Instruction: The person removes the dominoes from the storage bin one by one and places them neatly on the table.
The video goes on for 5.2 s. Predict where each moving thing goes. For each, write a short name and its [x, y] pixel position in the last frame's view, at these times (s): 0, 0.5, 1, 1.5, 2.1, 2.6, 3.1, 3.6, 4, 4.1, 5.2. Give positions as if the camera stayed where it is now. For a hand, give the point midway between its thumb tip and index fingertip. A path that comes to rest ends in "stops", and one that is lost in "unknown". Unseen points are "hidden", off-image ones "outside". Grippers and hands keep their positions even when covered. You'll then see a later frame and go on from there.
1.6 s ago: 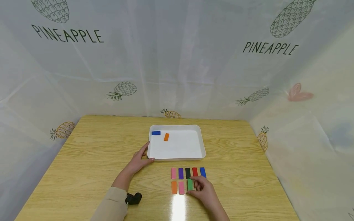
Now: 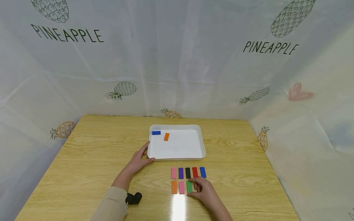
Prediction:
blue domino: [156, 133] [156, 133] [156, 133] [156, 133] [156, 133] [156, 133] [158, 138] [162, 145] [163, 149] [163, 149] [173, 150]
right hand: [188, 192] [185, 177] [172, 155] [166, 145] [157, 141] [155, 140] [157, 143] [160, 148] [162, 152] [162, 153] [172, 153]

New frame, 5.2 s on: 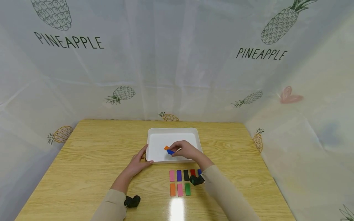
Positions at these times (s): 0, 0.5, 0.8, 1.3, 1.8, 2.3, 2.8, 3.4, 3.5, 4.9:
blue domino: [171, 152] [179, 154] [184, 161] [190, 167] [194, 174] [195, 182] [195, 188] stops
right hand: [170, 155] [178, 158] [183, 162] [190, 167] [195, 178] [194, 186] [194, 192] [196, 193] [196, 193] [180, 162]

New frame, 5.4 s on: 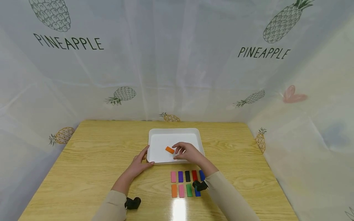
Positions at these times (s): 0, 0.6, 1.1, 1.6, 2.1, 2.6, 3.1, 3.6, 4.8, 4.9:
orange domino: [170, 150] [170, 150] [170, 150] [170, 150] [170, 150] [171, 149] [174, 151] [180, 153] [196, 169] [198, 170]
right hand: [173, 155] [171, 153] [170, 153] [169, 153] [170, 154] [170, 153] [173, 154] [180, 156] [197, 172] [199, 174]

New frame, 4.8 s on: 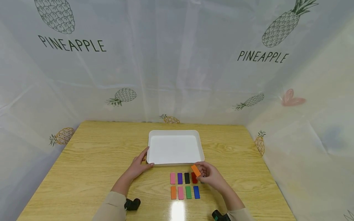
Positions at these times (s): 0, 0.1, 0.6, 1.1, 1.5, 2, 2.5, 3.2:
orange domino: [196, 171] [197, 172] [204, 179] [207, 185] [207, 189] stops
right hand: [197, 174] [198, 175] [205, 182] [207, 188] [207, 193] [206, 195] stops

